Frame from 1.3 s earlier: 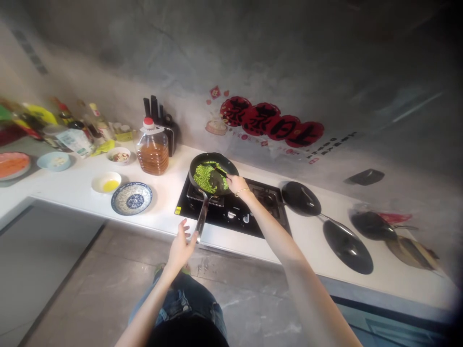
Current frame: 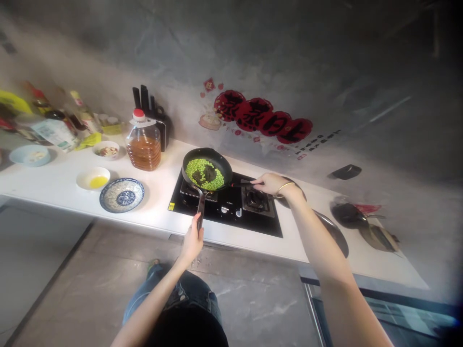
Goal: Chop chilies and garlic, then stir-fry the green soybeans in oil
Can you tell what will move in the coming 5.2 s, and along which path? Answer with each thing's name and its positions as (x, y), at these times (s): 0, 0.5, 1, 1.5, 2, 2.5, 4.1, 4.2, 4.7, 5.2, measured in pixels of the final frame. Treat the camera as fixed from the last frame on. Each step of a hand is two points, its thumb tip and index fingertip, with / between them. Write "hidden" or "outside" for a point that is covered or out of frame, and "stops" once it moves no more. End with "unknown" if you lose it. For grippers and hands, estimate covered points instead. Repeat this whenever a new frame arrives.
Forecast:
black spatula: (237, 182) (212, 179) (221, 178) (236, 176) (217, 172) (229, 189) (220, 181) (231, 183) (220, 171) (229, 185)
left hand: (201, 229)/(199, 214) (201, 229)/(198, 213) (202, 229)/(198, 213) (201, 229)/(199, 214) (201, 229)/(204, 228) (200, 235)/(206, 231) (200, 234)/(206, 232) (200, 234)/(207, 232) (200, 241)/(205, 234) (191, 240)/(195, 235)
right hand: (253, 185)/(248, 182) (226, 183)/(222, 180) (237, 182)/(233, 179) (251, 180)/(246, 179) (225, 173)/(224, 169) (246, 189)/(240, 190) (234, 185)/(231, 182) (249, 188)/(244, 187) (228, 177)/(227, 173) (245, 188)/(242, 189)

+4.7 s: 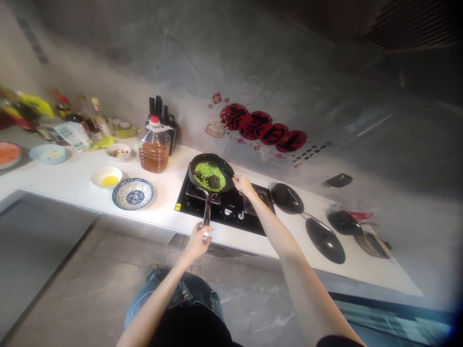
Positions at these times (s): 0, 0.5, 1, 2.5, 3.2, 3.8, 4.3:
black spatula: (226, 173) (236, 186) (221, 168) (231, 182) (227, 181) (220, 176) hidden
left hand: (208, 238)/(212, 232) (201, 235)/(205, 230) (196, 233)/(199, 230) (208, 230)/(211, 226) (205, 227)/(209, 223) (211, 235)/(212, 228) (211, 233)/(212, 226)
right hand: (234, 179)/(232, 177) (250, 189)/(247, 190) (226, 173)/(225, 172) (247, 183)/(246, 187) (244, 184)/(240, 181) (231, 182)/(228, 180) unknown

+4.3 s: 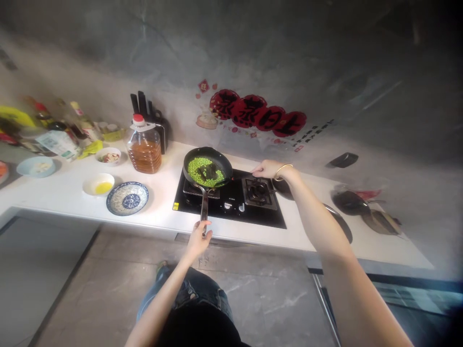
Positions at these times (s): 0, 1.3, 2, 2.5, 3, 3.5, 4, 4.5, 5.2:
black spatula: hidden (212, 175) (230, 178) (212, 173) (226, 181) (214, 167) (222, 180) (210, 171) (222, 170)

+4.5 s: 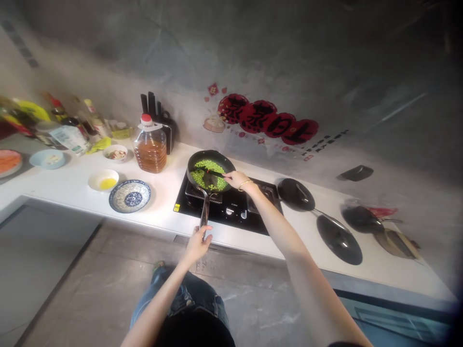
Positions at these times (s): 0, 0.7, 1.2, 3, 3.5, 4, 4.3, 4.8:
black spatula: (213, 174) (226, 174) (243, 183) hidden (218, 177) (237, 187) (218, 179) (227, 187)
left hand: (209, 236)/(211, 229) (209, 236)/(211, 230) (209, 237)/(212, 230) (209, 237)/(212, 230) (209, 237)/(211, 229) (209, 237)/(211, 229) (209, 236)/(211, 229) (241, 243)/(248, 233)
right hand: (226, 178)/(222, 174) (238, 180)/(236, 178) (260, 184)/(255, 184) unknown

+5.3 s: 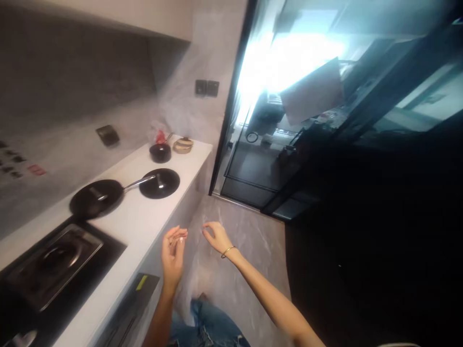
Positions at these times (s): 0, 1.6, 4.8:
black-framed sliding glass door: (293, 120) (297, 82) hidden
left hand: (180, 238)/(178, 230) (265, 114)/(262, 118) unknown
right hand: (204, 233)/(201, 229) (255, 143)/(250, 138) unknown

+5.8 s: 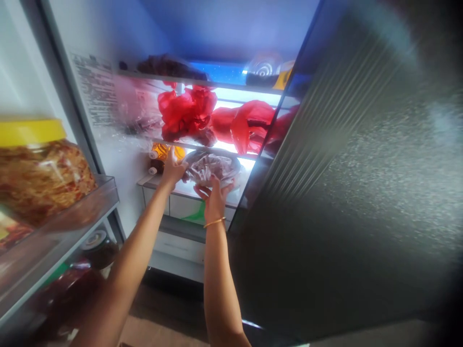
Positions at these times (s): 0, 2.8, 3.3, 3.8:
plastic-wrapped blue-and-white bowl of meat: (211, 169) outside outside outside
right hand: (211, 175)/(229, 174) outside outside outside

